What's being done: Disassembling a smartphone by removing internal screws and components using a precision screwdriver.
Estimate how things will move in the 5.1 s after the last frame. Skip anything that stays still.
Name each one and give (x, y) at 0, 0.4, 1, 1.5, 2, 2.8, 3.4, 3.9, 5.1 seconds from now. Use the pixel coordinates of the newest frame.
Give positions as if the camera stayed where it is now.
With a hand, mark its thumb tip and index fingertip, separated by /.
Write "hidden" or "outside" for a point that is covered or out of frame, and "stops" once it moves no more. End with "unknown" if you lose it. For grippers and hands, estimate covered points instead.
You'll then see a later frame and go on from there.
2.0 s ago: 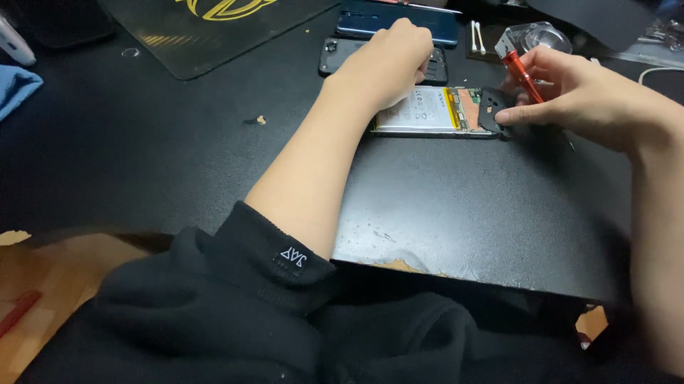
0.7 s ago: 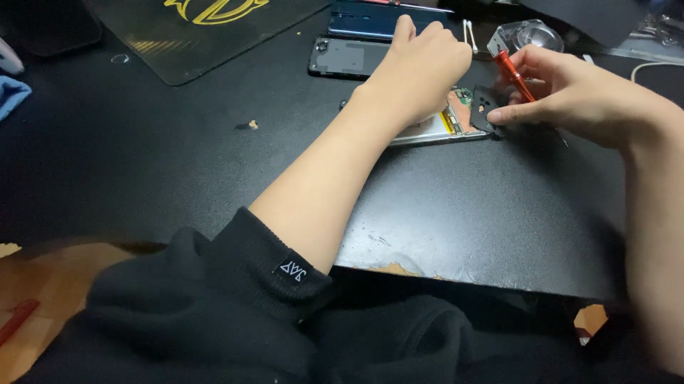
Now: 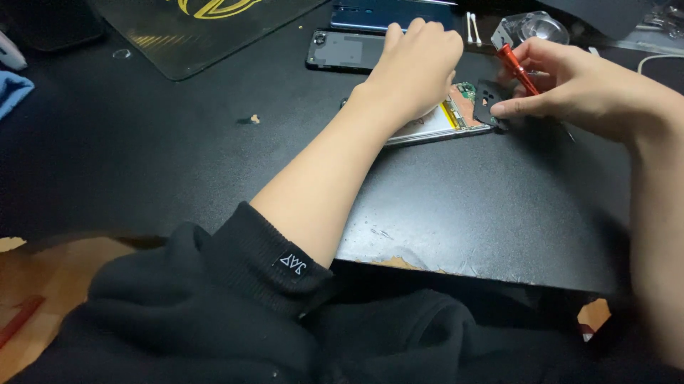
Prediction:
red precision screwdriver: (525, 79) (526, 79) (551, 79) (572, 55) (504, 72) (493, 72) (506, 59) (505, 69) (590, 55)
black plastic motherboard cover: (488, 103) (492, 105) (510, 126) (526, 149) stops
opened smartphone with exposed battery: (425, 117) (434, 113) (433, 114) (440, 115) stops
left hand: (448, 67)/(450, 59) (459, 105)/(422, 73) (464, 145)/(469, 100) (469, 140)/(469, 114) (466, 142)/(469, 118) (466, 141)/(464, 124) (468, 142)/(454, 131) (463, 140)/(468, 115) (481, 123)/(478, 92)
right hand: (496, 115)/(506, 81) (500, 118)/(511, 81) (521, 105)/(527, 89) (551, 70)/(548, 71) (483, 79)/(485, 94) (471, 86)/(473, 83) (480, 71)/(470, 78) (472, 88)/(461, 84) (529, 90)/(535, 90)

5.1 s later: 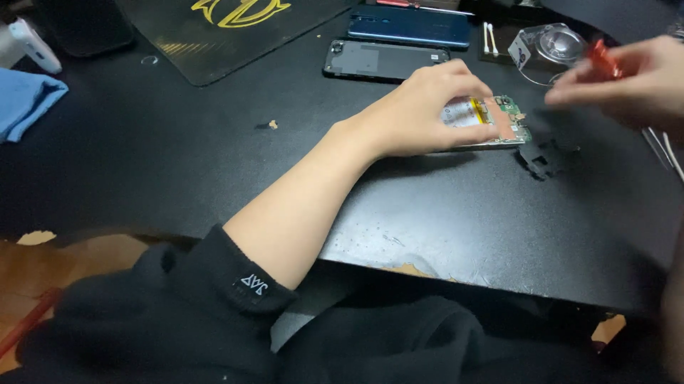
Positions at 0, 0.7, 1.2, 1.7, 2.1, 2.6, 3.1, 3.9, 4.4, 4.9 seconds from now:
red precision screwdriver: (610, 67) (581, 71) (559, 92) (554, 90) (597, 69) (604, 60) (533, 74) (551, 94) (542, 106) (537, 111)
black plastic motherboard cover: (543, 159) (539, 94) (515, 116) (517, 117) (558, 72) (554, 117) (512, 128) (505, 125) stops
left hand: (496, 134)/(493, 103) (502, 154)/(489, 101) (505, 155)/(486, 104) (505, 155)/(487, 101) (504, 155)/(489, 107) (503, 155)/(491, 105) (500, 158)/(494, 110) (498, 164)/(487, 102) (498, 163)/(489, 104) (493, 161)/(499, 97)
right hand: (546, 101)/(552, 100) (558, 91)/(544, 82) (520, 108)/(543, 120) (518, 110)/(533, 120) (576, 68)/(559, 60) (562, 71)/(552, 63) (489, 103)/(493, 96) (521, 143)/(503, 100) (521, 147)/(499, 103) (516, 150)/(497, 122)

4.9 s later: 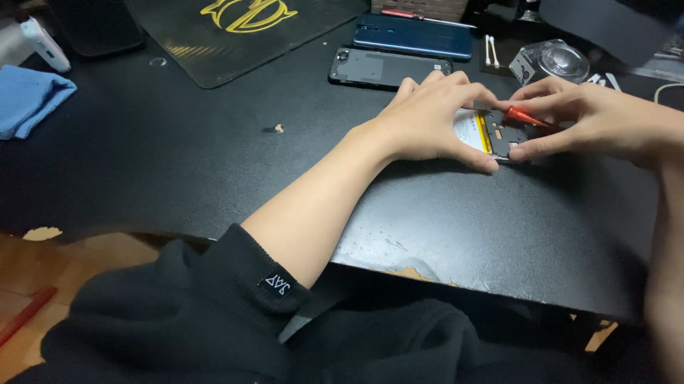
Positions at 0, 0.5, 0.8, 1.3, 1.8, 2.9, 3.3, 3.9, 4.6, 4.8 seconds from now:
red precision screwdriver: (538, 122) (560, 114) (557, 117) (549, 119) (561, 115) (550, 101) (549, 105) (553, 111) (601, 100) (592, 98)
black plastic motherboard cover: (507, 133) (509, 134) (507, 134) (505, 135) (522, 127) (506, 136) (505, 137) (517, 141) (592, 108) (583, 106)
left hand: (494, 169)/(501, 107) (498, 167)/(498, 114) (504, 167)/(488, 99) (503, 164)/(489, 102) (504, 166)/(488, 112) (499, 162)/(506, 114) (504, 156)/(499, 121) (499, 167)/(500, 98) (493, 160)/(511, 156) (494, 161)/(515, 157)
right hand: (517, 159)/(498, 131) (527, 152)/(508, 112) (526, 155)/(505, 113) (523, 159)/(524, 131) (533, 145)/(521, 108) (519, 122)/(506, 109) (521, 122)/(501, 109) (530, 145)/(520, 117) (596, 82)/(586, 77) (583, 78)/(566, 77)

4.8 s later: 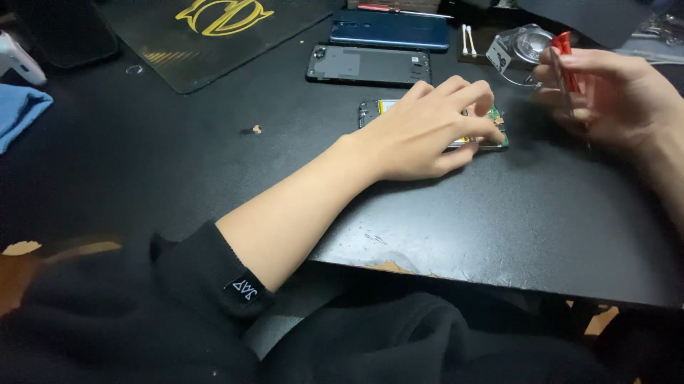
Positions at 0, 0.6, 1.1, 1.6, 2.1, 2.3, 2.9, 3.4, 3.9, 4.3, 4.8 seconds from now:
red precision screwdriver: (571, 79) (563, 75) (563, 75) (555, 76) (549, 79) (549, 80) (548, 82) (519, 83) (515, 87) (513, 88) (506, 92)
black plastic motherboard cover: (562, 87) (556, 85) (556, 85) (546, 92) (536, 98) (536, 99) (533, 98) (487, 117) (483, 121) stops
left hand: (474, 147)/(496, 142) (480, 148)/(484, 147) (497, 147)/(455, 105) (494, 144)/(460, 102) (494, 147)/(461, 106) (494, 145)/(466, 102) (494, 147)/(474, 105) (494, 152)/(471, 105) (491, 155)/(463, 92) (491, 153)/(476, 99) (491, 153)/(473, 93)
right hand: (560, 59)/(544, 60) (546, 63)/(545, 62) (548, 63)/(551, 66) (537, 69)/(534, 68) (524, 75)/(519, 72) (523, 76)/(519, 73) (522, 75)/(518, 74) (489, 97)/(486, 90) (483, 104)/(482, 93) (483, 104)/(473, 95) (483, 106)/(483, 96)

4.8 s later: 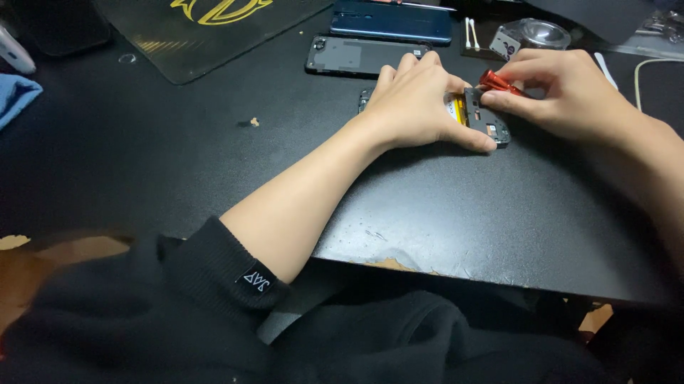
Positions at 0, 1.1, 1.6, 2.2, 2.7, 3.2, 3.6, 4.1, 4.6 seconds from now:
red precision screwdriver: (510, 89) (513, 89) (511, 89) (526, 79) (523, 79) (527, 81) (529, 81) stops
black plastic motherboard cover: (486, 117) (487, 118) (485, 120) (486, 118) (488, 120) (488, 121) (489, 122) (489, 124) (489, 100)
left hand: (495, 150)/(476, 88) (498, 141)/(467, 102) (493, 139)/(471, 101) (494, 139)/(472, 106) (493, 136)/(484, 119) (493, 138)/(493, 124) (494, 141)/(495, 126) (492, 150)/(494, 122) (500, 120)/(496, 76)
right hand: (486, 102)/(486, 92) (487, 107)/(485, 92) (485, 106)/(489, 99) (499, 104)/(486, 93) (510, 99)/(490, 95) (507, 109)/(491, 94) (511, 108)/(492, 95) (516, 119)/(495, 94) (515, 122)/(498, 98)

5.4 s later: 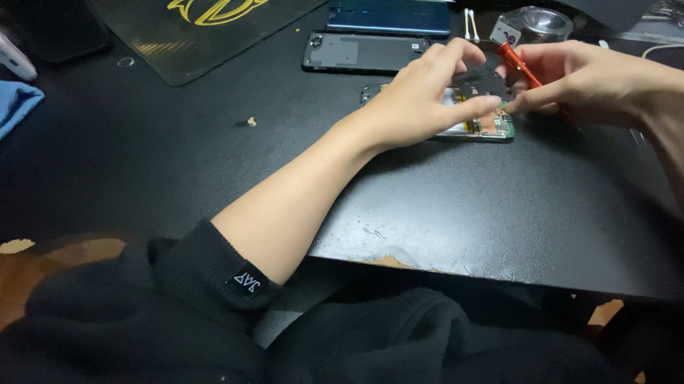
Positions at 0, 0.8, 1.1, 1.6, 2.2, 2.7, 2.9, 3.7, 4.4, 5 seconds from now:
red precision screwdriver: (530, 75) (534, 68) (533, 70) (612, 8) (537, 21) (524, 33) (525, 30) (520, 35) stops
black plastic motherboard cover: (480, 86) (492, 114) stops
left hand: (494, 105)/(484, 67) (502, 134)/(494, 110) (501, 129)/(492, 115) (495, 128)/(490, 111) (500, 129)/(502, 98) (498, 131)/(488, 84) (498, 132)/(485, 83) (499, 130)/(480, 90) (499, 131)/(488, 77) (500, 132)/(479, 95)
right hand: (511, 113)/(500, 87) (518, 88)/(503, 80) (509, 98)/(501, 81) (577, 4)/outside outside/(554, 4) outside/(531, 21) outside/(536, 20) outside/(532, 22) outside/(546, 17) outside/(541, 23)

